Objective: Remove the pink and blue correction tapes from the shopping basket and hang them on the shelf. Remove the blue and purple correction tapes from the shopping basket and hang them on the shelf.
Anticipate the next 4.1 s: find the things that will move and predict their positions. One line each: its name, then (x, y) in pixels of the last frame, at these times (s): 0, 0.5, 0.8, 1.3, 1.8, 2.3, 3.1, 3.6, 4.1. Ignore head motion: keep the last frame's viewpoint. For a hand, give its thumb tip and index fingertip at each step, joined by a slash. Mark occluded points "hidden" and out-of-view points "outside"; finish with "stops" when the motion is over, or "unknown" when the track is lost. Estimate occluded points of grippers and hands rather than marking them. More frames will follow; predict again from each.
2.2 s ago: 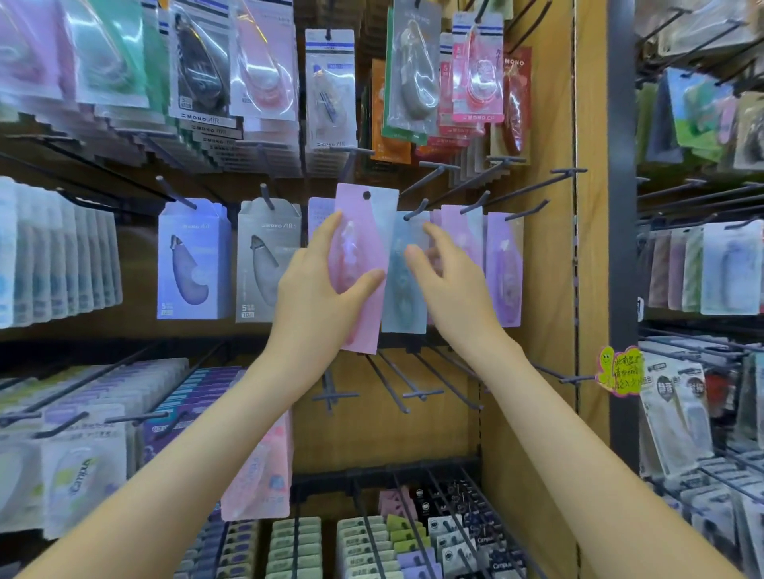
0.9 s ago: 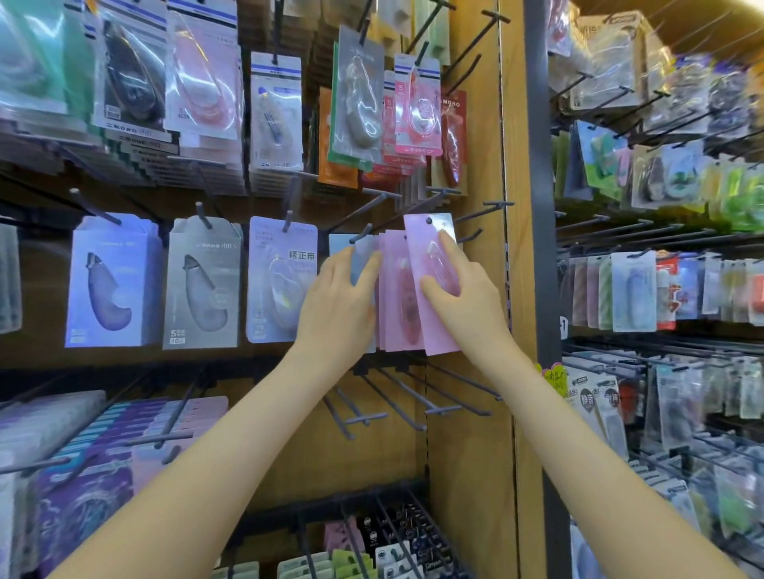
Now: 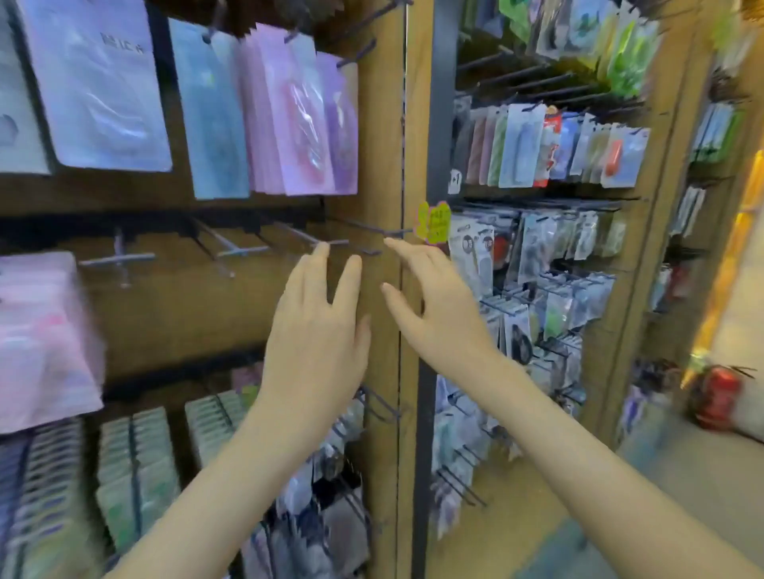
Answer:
beige cartoon correction tape pack: hidden hidden hidden hidden outside outside outside outside (398, 499)
left hand: (354, 319)/(344, 260) outside outside outside outside outside outside outside outside/(291, 559)
right hand: (385, 282)/(384, 238) outside outside outside outside outside outside outside (410, 546)/(415, 482)

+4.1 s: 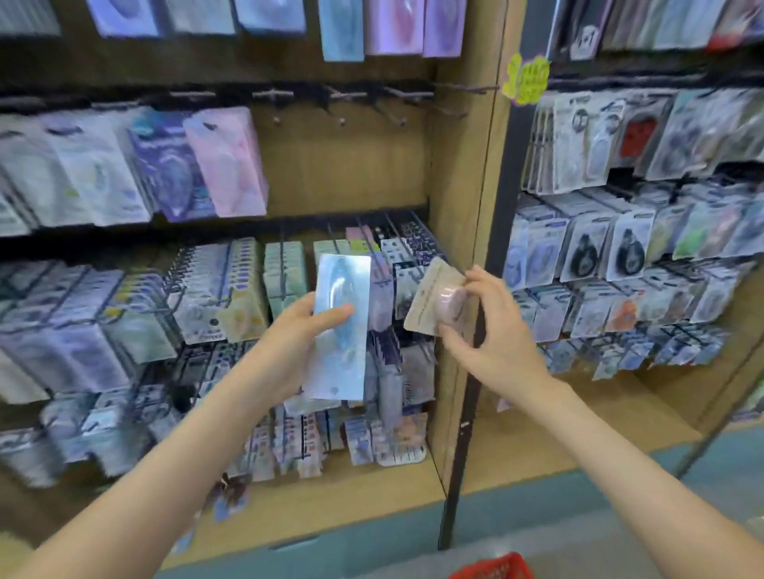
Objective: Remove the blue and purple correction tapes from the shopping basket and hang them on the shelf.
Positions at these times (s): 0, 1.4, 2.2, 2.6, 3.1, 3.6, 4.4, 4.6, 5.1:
light blue correction tape pack: (339, 327) (381, 193) (388, 192) (393, 181) (365, 200) (353, 148) outside outside outside
beige cartoon correction tape pack: (438, 298) (465, 163) (466, 165) (463, 167) (432, 146) (414, 122) stops
left hand: (355, 306)/(362, 302) (394, 180)/(398, 179) (403, 180)/(406, 179) (410, 169)/(411, 170) (379, 200)/(383, 197) (338, 151)/(370, 151) outside outside outside
right hand: (439, 325)/(454, 293) (456, 159)/(480, 113) (456, 158)/(469, 113) (452, 156)/(463, 115) (424, 155)/(437, 124) (378, 172)/(368, 120) outside outside outside

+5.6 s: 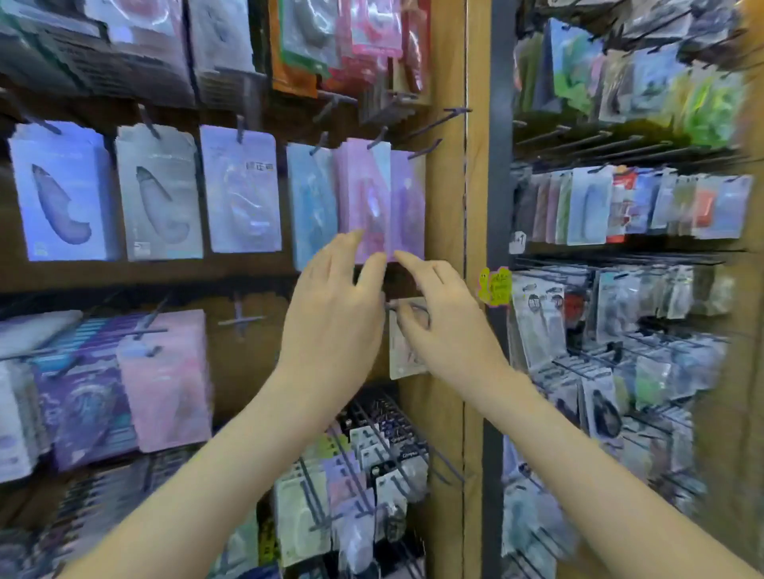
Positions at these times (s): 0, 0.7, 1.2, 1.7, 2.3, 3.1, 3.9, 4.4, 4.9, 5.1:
light blue correction tape pack: hidden outside outside outside outside outside (547, 571) (248, 336) (240, 218) (270, 195)
slim purple correction tape pack: hidden hidden outside outside outside outside (561, 551) (342, 317) (407, 210) (427, 200)
left hand: (363, 291)/(369, 263) outside outside outside outside outside outside/(530, 542) (285, 355)/(256, 332) (277, 229)/(257, 204) (303, 203)/(278, 178)
right hand: (401, 300)/(393, 251) outside outside outside outside outside (566, 560)/(557, 471) (332, 325)/(345, 247) (398, 201)/(418, 139) (418, 190)/(435, 133)

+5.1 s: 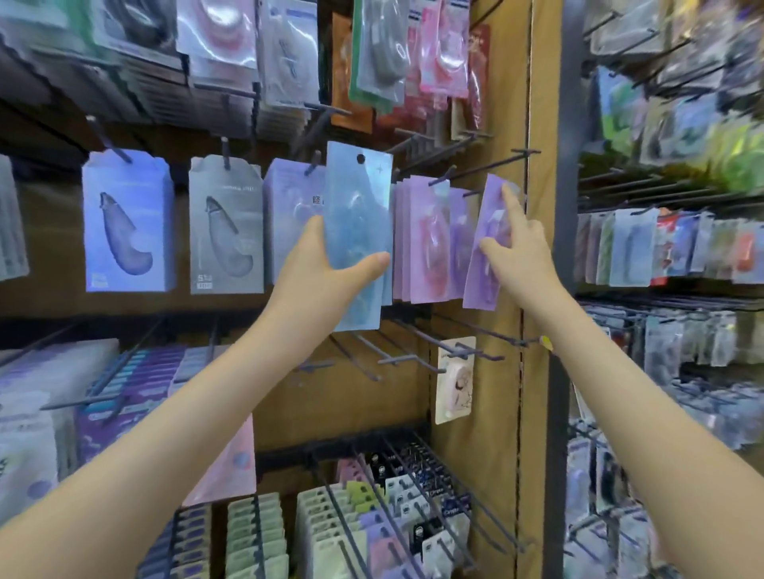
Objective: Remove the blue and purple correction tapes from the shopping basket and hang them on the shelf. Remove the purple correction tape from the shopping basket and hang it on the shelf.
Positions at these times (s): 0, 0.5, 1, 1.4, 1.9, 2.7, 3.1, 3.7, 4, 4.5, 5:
light blue correction tape pack: (356, 236) (367, 234) (395, 251) (392, 251) (378, 229) (404, 240) (375, 243) (384, 246) stops
slim purple correction tape pack: (492, 242) (500, 243) (494, 243) (472, 243) (473, 230) stops
left hand: (387, 245)/(359, 218) (396, 241)/(368, 214) (423, 255)/(396, 239) (418, 256)/(390, 240) (402, 248)/(379, 211) (324, 269)/(320, 218) (322, 280)/(321, 212) (456, 410)/(456, 351) outside outside outside
right hand: (485, 232)/(504, 177) (491, 237)/(511, 179) (483, 231)/(498, 165) (469, 216)/(487, 179) (365, 233)/(390, 154) (394, 220)/(400, 156) (359, 240)/(371, 184) (487, 385)/(473, 335) outside outside outside

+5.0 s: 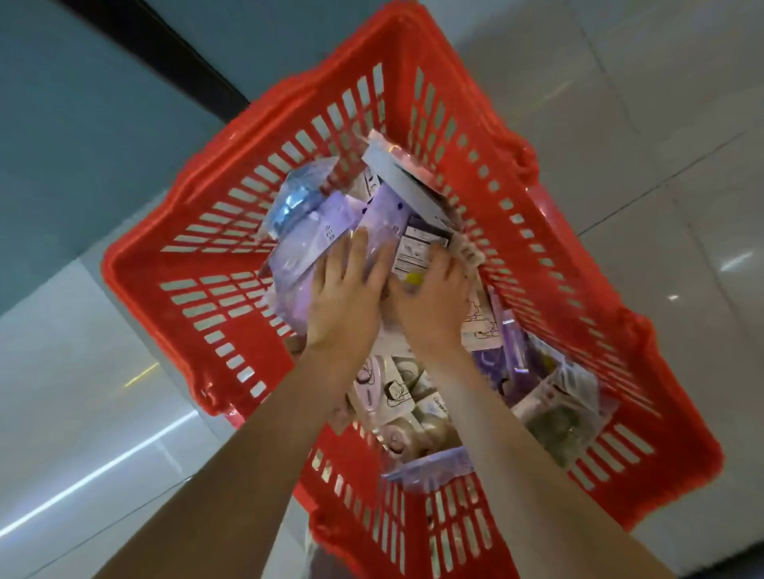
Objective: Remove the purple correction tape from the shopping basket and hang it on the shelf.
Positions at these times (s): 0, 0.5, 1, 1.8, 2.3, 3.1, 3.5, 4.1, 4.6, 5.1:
wide lavender correction tape pack: (313, 239) (342, 275) (175, 289) hidden hidden hidden hidden hidden hidden hidden
slim purple correction tape pack: (298, 293) (319, 290) (330, 288) hidden hidden hidden hidden hidden hidden hidden
black and white pack with yellow sticker: (414, 263) (466, 324) (479, 336) stops
left hand: (361, 309)/(372, 248) (357, 321)/(328, 255) (219, 339)/(126, 273) unknown
right hand: (388, 271)/(434, 243) (442, 346)/(482, 289) (277, 305)/(353, 248) unknown

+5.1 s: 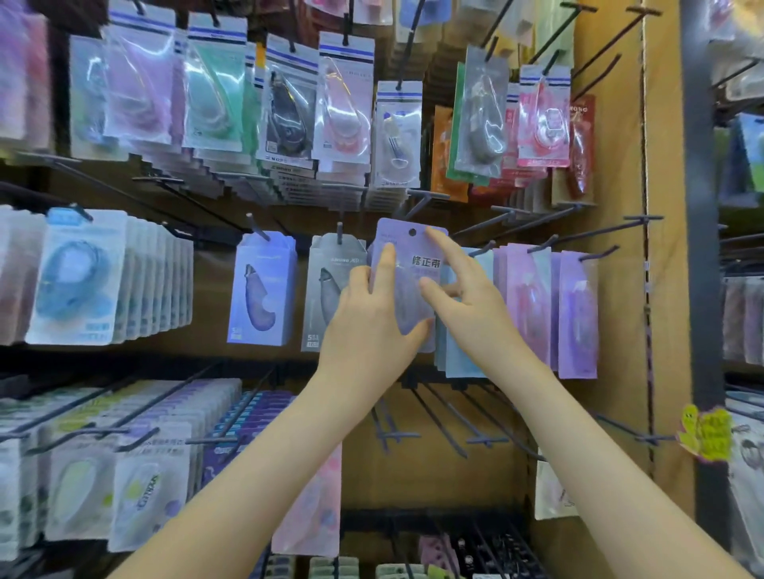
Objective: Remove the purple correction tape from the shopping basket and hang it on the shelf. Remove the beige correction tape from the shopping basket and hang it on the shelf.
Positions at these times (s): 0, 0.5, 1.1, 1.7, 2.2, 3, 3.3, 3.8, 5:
wide lavender correction tape pack: (408, 282) (403, 291) (421, 308) hidden hidden hidden hidden hidden hidden
left hand: (425, 317)/(386, 239) (434, 316)/(392, 253) outside/(556, 502) unknown
right hand: (422, 275)/(428, 222) (401, 277)/(425, 227) (561, 520)/(547, 458) unknown

